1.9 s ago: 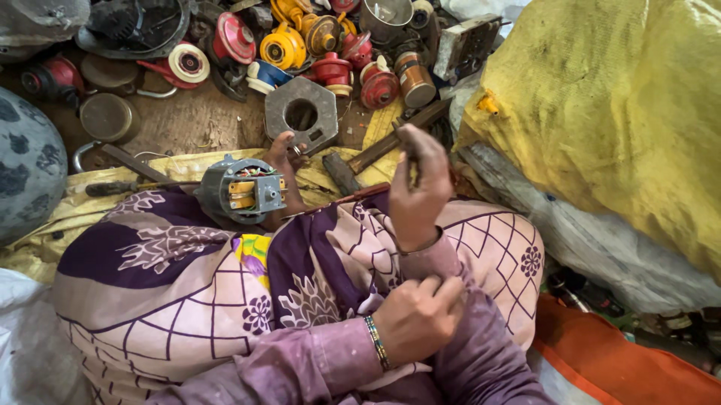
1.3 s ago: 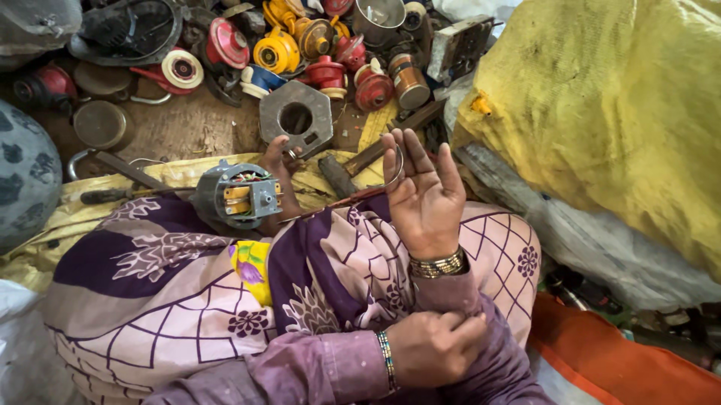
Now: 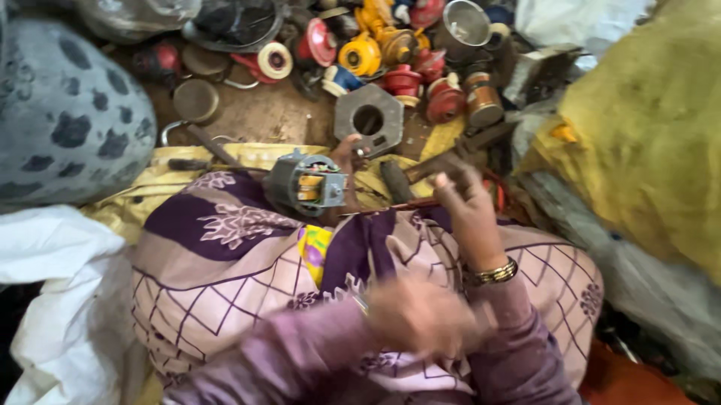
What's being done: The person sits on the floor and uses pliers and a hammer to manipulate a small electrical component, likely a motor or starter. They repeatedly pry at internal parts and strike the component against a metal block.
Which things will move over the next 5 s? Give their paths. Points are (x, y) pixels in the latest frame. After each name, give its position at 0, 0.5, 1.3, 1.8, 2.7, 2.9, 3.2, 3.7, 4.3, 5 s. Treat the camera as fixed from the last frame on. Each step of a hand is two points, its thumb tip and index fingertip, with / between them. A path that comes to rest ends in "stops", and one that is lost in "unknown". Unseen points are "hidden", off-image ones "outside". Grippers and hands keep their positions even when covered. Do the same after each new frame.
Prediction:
grey electric motor: (306, 185) (314, 192) (329, 195) (331, 193) (338, 197) (339, 197) (340, 199) (342, 199) stops
long red screwdriver: (406, 206) (406, 206) (436, 181) (380, 260) (385, 239) (387, 240) (385, 237) (387, 236) (383, 223) (345, 197)
left hand: (457, 324)/(474, 321) (308, 128)/(303, 130) (308, 119)/(302, 143) (340, 133)/(322, 158) (339, 140)/(323, 157) (340, 140)/(324, 158) (341, 141)/(325, 156) (341, 142)/(325, 156) (333, 146)/(326, 156) (335, 143)/(327, 153)
right hand: (445, 179)/(443, 162) (444, 210)/(450, 197) (468, 197)/(471, 189) (425, 303)/(417, 267) (434, 258)/(415, 251) (440, 258)/(420, 250) (441, 253)/(419, 248) (440, 250)/(419, 247) (435, 233)/(427, 227) (399, 222)/(381, 197)

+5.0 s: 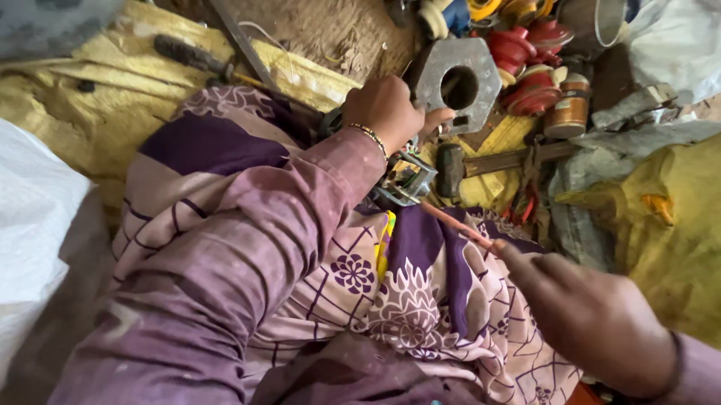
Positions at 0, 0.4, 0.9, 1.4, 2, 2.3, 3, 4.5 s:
long red screwdriver: (475, 236) (486, 248) (507, 247) (489, 249) (485, 250) (483, 254) (473, 247) (481, 255)
left hand: (424, 104)/(401, 106) (437, 110)/(404, 108) (454, 113)/(407, 105) stops
right hand: (520, 288)/(508, 244) (544, 284)/(519, 249) (563, 281)/(548, 234) (525, 284)/(515, 241) (526, 288)/(521, 253) (517, 299)/(508, 261) (503, 297)/(500, 259) (524, 297)/(520, 267)

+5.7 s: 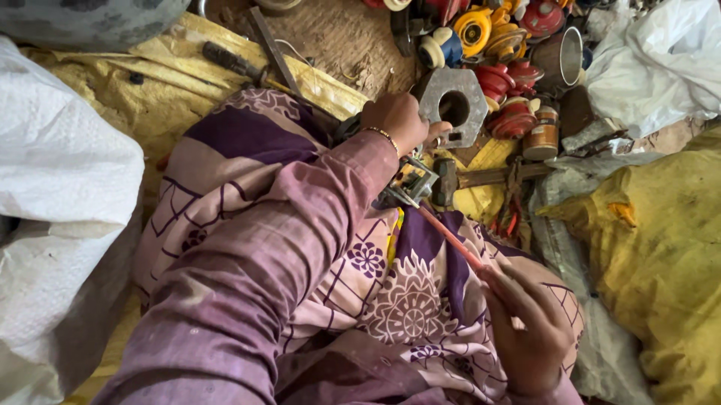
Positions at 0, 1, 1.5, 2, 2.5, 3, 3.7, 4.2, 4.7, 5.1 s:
grey electric motor: (408, 179) (393, 176) (391, 176) (390, 178) (392, 179) (392, 177) (393, 177) stops
long red screwdriver: (464, 252) (468, 263) (464, 274) (457, 275) (445, 271) (450, 271) (450, 260) (482, 251) (459, 256) (458, 262)
left hand: (446, 128)/(408, 117) (423, 124)/(405, 124) (421, 124)/(403, 125) (419, 126)/(402, 126) (420, 127)/(404, 127) (420, 126)/(404, 127) stops
right hand: (487, 292)/(506, 273) (490, 308)/(500, 294) (483, 316)/(494, 301) (474, 321)/(478, 295) (463, 318)/(469, 287) (467, 314)/(473, 284) (478, 301)/(467, 278) (514, 298)/(508, 260) (491, 297)/(486, 269) (485, 308)/(486, 280)

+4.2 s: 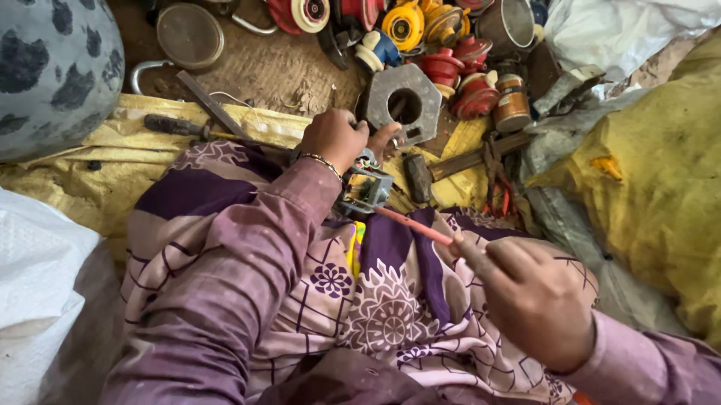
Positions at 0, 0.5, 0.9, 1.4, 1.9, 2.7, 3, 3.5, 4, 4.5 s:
grey electric motor: (363, 185) (365, 181) (365, 183) (366, 183) (365, 184) (346, 178) (346, 178) (346, 178) (348, 182) (340, 184)
long red screwdriver: (437, 236) (434, 243) (433, 249) (430, 247) (437, 245) (435, 256) (426, 263) (431, 267) (422, 255) (434, 250)
left hand: (367, 124)/(354, 129) (371, 123)/(359, 126) (371, 125)/(358, 128) (370, 126)/(357, 129) (369, 122)/(356, 127) (446, 222)/(445, 215) (422, 230)/(432, 215) (397, 233)/(426, 202) (322, 173)/(337, 139) (333, 192)/(352, 159)
right hand: (481, 273)/(462, 238) (473, 276)/(464, 249) (469, 288)/(465, 259) (466, 283)/(460, 253) (472, 276)/(460, 247) (452, 281)/(456, 260) (443, 287)/(448, 268) (452, 306)/(450, 270) (446, 287)/(441, 254) (472, 278)/(473, 245)

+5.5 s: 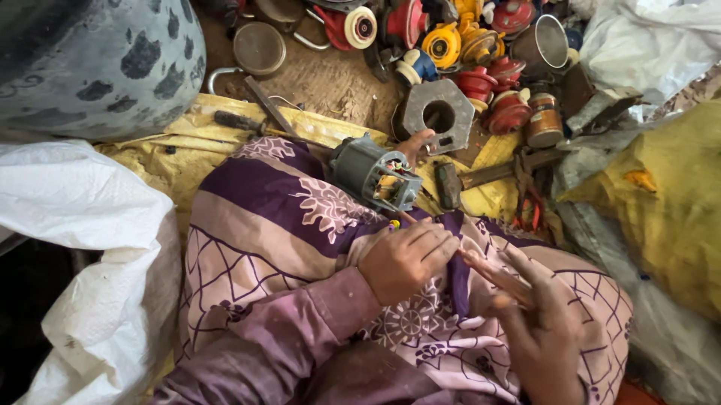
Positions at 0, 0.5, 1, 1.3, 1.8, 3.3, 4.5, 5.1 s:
long red screwdriver: (470, 259) (458, 259) (457, 258) (453, 266) (454, 261) (453, 263) (456, 273) (450, 278)
left hand: (441, 261)/(452, 239) (435, 256)/(445, 236) (437, 257)/(445, 239) (435, 260)/(446, 237) (432, 260)/(442, 238) (428, 257)/(444, 234) (434, 264)/(444, 247) (435, 266)/(439, 257)
right hand: (487, 294)/(501, 262) (480, 304)/(501, 273) (478, 301)/(497, 265) (476, 300)/(468, 280) (476, 285)/(474, 271) (474, 296)/(475, 269) (463, 312)/(481, 281) (458, 309)/(471, 274)

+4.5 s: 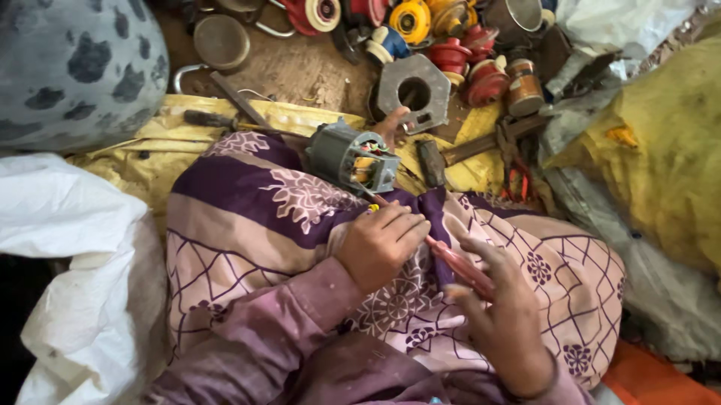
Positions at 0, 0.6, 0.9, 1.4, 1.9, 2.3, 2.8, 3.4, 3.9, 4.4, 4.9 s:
grey electric motor: (351, 159) (351, 159) (351, 159) (351, 159) (371, 146) (363, 145) (380, 122) (423, 71) (418, 70) stops
long red screwdriver: (437, 246) (434, 252) (428, 248) (235, 52) (280, 97) (280, 97) (280, 97) (280, 97) (280, 97) hidden hidden
left hand: (416, 240)/(424, 221) (418, 242)/(421, 233) (418, 238)/(425, 226) (293, 96)/(302, 45) (347, 161)/(360, 104) (354, 163)/(362, 110) (385, 160)/(370, 88) (414, 81)/(425, 45) (412, 136)/(413, 70) (189, 379)/(175, 359) (416, 335)/(415, 325)
right hand: (449, 284)/(464, 252) (447, 282)/(457, 246) (439, 285)/(445, 247) (409, 207)/(432, 162) (376, 174)/(409, 130) (433, 157)/(463, 125) (514, 172)/(525, 153) (510, 162)/(512, 149) (452, 176)/(462, 173) (418, 164)/(438, 164) (411, 190)/(418, 184)

